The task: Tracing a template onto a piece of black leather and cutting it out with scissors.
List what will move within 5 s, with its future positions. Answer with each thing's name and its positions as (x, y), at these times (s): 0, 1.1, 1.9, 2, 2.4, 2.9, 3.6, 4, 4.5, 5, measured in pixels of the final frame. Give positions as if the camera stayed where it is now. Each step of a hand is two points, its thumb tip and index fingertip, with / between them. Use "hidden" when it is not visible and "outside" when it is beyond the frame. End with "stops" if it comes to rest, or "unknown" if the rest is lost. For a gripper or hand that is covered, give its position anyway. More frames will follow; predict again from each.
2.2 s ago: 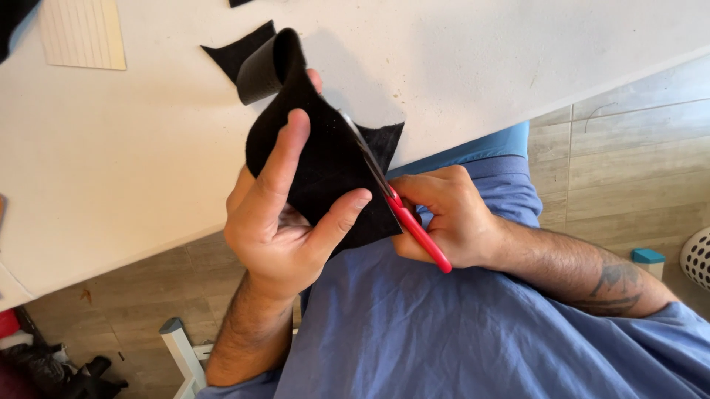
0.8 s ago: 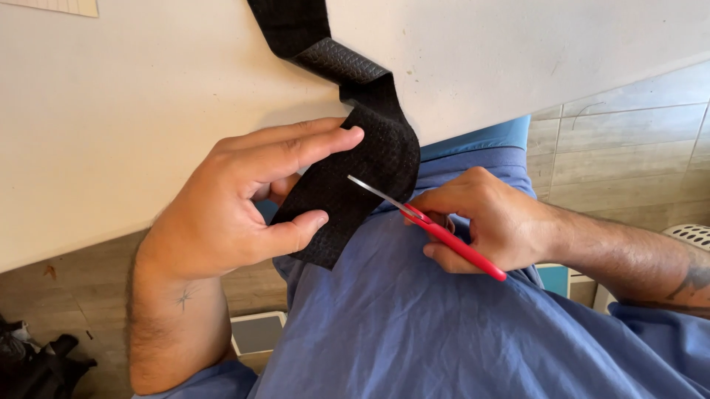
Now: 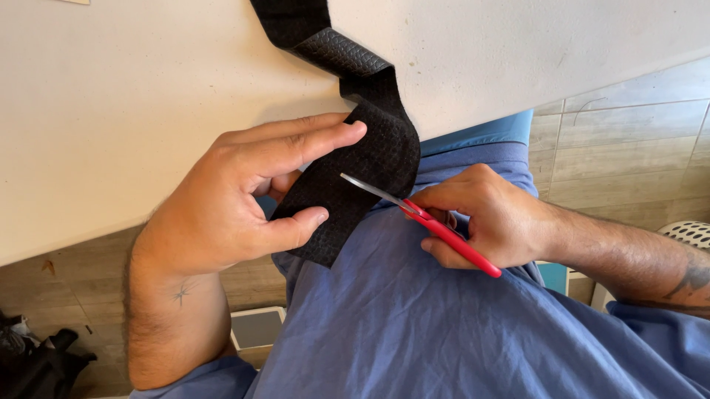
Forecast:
red-handled scissors: (415, 212) (415, 218) (404, 195) (399, 193) (402, 199) (396, 188) (396, 190) (397, 191) (397, 199) (403, 193)
long black leather strip: (375, 98) (371, 97) (361, 74) (359, 75) (362, 80) (365, 79) (363, 82) (365, 77) (365, 80) (369, 85)
left hand: (316, 211)/(358, 131) (312, 219)/(350, 140) (322, 169)/(293, 101) (328, 141)/(290, 108) (332, 131)/(296, 104) (334, 141)/(303, 114) (328, 143)/(291, 113) (329, 145)/(294, 114) (323, 135)/(313, 133) (342, 146)/(330, 146)
right hand: (423, 244)/(409, 220) (431, 234)/(435, 233) (405, 225)/(398, 213) (401, 225)/(394, 211) (397, 235)/(387, 211) (398, 224)/(385, 201) (401, 219)/(389, 204) (397, 219)/(388, 204) (400, 229)/(384, 209) (398, 221)/(392, 205)

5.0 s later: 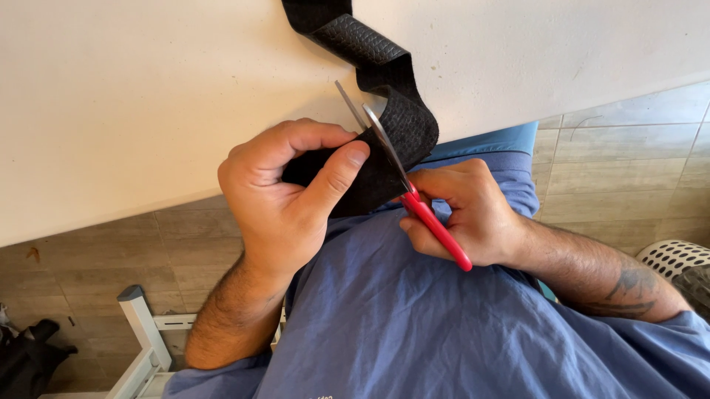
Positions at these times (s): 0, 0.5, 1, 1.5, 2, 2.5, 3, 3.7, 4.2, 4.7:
red-handled scissors: (410, 194) (410, 201) (404, 193) (405, 195) (407, 188) (411, 184) (408, 189) (403, 169) (359, 184) (361, 190)
long black leather strip: (388, 84) (387, 85) (387, 71) (388, 71) (386, 69) (389, 71) (386, 78) (374, 89) stops
rectangular black leather piece: hidden hidden hidden hidden hidden hidden (332, 170) (338, 123) (271, 138) (261, 163)
left hand: (359, 142)/(347, 142) (345, 143)/(336, 118) (346, 179)/(281, 166) (369, 163)/(337, 140) (377, 172)/(346, 141) (371, 171)/(342, 139) (359, 178)/(335, 143) (288, 160)/(221, 91) (322, 136)/(184, 119) (292, 153)/(205, 141)
right hand: (404, 221)/(399, 205) (400, 223)/(415, 218) (393, 224)/(384, 210) (393, 222)/(381, 204) (394, 214)/(414, 213) (399, 209)/(418, 211) (401, 214)/(412, 211) (384, 210)/(373, 199) (352, 225)/(350, 214) (356, 236)/(339, 204)

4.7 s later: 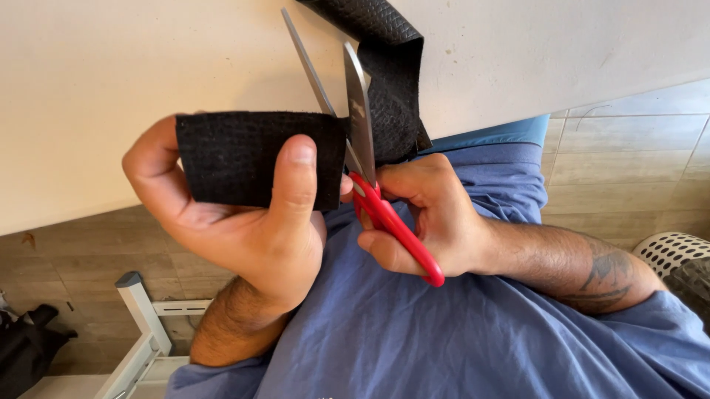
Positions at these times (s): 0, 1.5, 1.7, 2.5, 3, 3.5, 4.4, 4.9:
red-handled scissors: (367, 186) (376, 192) (378, 197) (375, 191) (374, 187) (377, 195) (381, 199) (384, 198)
rectangular black leather piece: (260, 158) (257, 171) (260, 171) (260, 171) (263, 173) (255, 177) (250, 173) (259, 169)
left hand: (295, 148)/(197, 133) (298, 164)/(181, 119) (298, 166)/(187, 124) (299, 170)/(184, 122) (303, 170)/(190, 123) (293, 182)/(171, 112) (305, 165)/(203, 92) (310, 160)/(221, 91)
right hand: (361, 235)/(344, 201) (374, 228)/(365, 206) (380, 237)/(364, 209) (378, 234)/(364, 200) (377, 223)/(367, 199) (384, 228)/(371, 208) (387, 239)/(371, 203) (387, 228)/(378, 201)

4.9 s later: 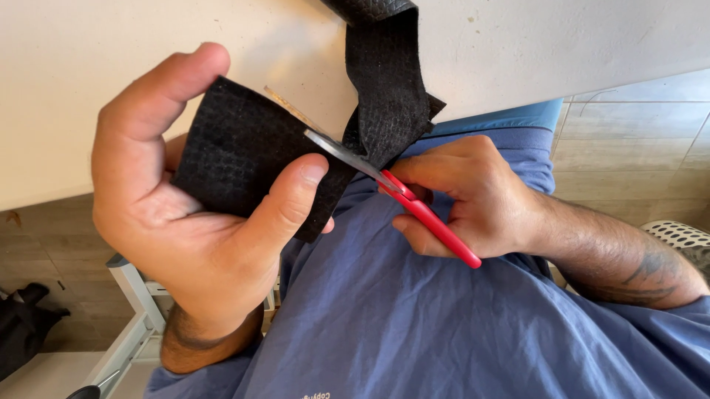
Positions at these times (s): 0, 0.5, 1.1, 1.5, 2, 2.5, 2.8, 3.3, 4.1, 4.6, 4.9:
red-handled scissors: (393, 186) (400, 191) (395, 184) (401, 187) (409, 192) (410, 194) (408, 191) (405, 183) (405, 184) (400, 188) (396, 187)
rectangular black leather piece: (257, 155) (261, 150) (262, 157) (268, 161) (273, 176) (267, 171) (263, 166) (270, 162) (276, 159) (279, 156) (289, 162)
left hand: (317, 145)/(211, 59) (311, 141)/(208, 54) (309, 145)/(199, 66) (317, 153)/(213, 72) (322, 172)/(200, 87) (313, 166)/(170, 83) (306, 157)/(172, 72) (316, 155)/(199, 62) (314, 151)/(201, 53) (306, 138)/(215, 52) (320, 145)/(232, 60)
right hand: (395, 219)/(386, 189) (403, 233)/(388, 202) (398, 220)/(384, 186) (405, 217)/(394, 189) (417, 212)/(406, 193) (417, 229)/(400, 198) (411, 224)/(402, 194) (407, 211)/(407, 192) (411, 205)/(402, 186) (404, 220)/(395, 199) (400, 225)/(388, 191)

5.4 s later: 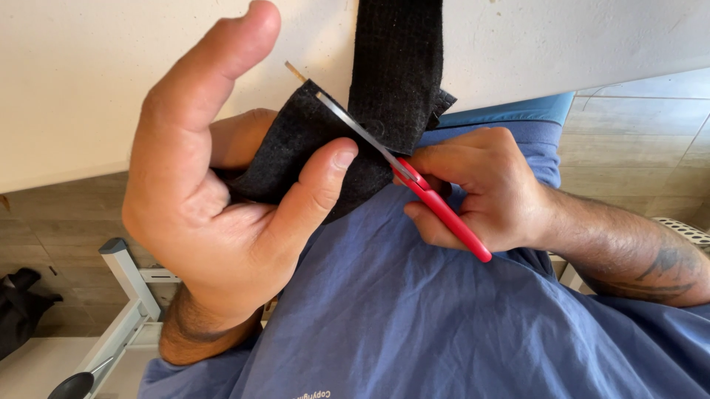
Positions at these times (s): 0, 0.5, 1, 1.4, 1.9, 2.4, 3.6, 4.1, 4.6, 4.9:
red-handled scissors: (403, 172) (402, 169) (404, 167) (404, 166) (404, 169) (406, 169) (406, 171) (403, 165) (451, 152) (459, 139)
rectangular black leather piece: (305, 152) (301, 153) (310, 160) (309, 159) (310, 164) (321, 171) (327, 182) (313, 185) (300, 150) (317, 144)
left hand: (334, 133)/(248, 37) (319, 118)/(203, 20) (336, 122)/(249, 31) (331, 118)/(241, 26) (338, 125)/(249, 27) (345, 131)/(230, 3) (347, 132)/(261, 20) (340, 130)/outside (309, 98)/outside (326, 87)/outside
right hand: (407, 202)/(405, 185) (406, 200)/(396, 177) (399, 213)/(428, 196) (401, 201)/(417, 188) (402, 203)/(418, 195) (408, 203)/(428, 196) (411, 202)/(425, 196) (408, 197)/(395, 176) (432, 196)/(431, 172) (417, 199)/(431, 193)

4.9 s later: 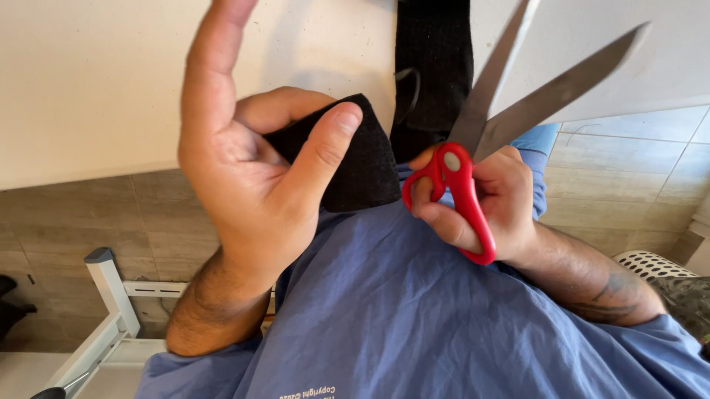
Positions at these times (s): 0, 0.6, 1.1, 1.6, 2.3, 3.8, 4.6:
red-handled scissors: (458, 157) (523, 85) (432, 192) (418, 197) (418, 195) (425, 185) (422, 191)
rectangular black leather piece: (338, 152) (329, 116) (299, 119) (317, 128) (320, 135) (312, 129) (335, 141)
left hand: (350, 104)/(233, 4) (386, 129)/outside (358, 121)/outside (377, 132)/(162, 8) (374, 128)/(204, 12) (354, 116)/(194, 20) (379, 139)/(265, 26)
right hand: (420, 208)/(432, 205) (423, 159)/(435, 85) (408, 240)/(394, 197) (400, 241)/(386, 197) (404, 231)/(399, 196) (413, 214)/(414, 198) (408, 221)/(408, 198)

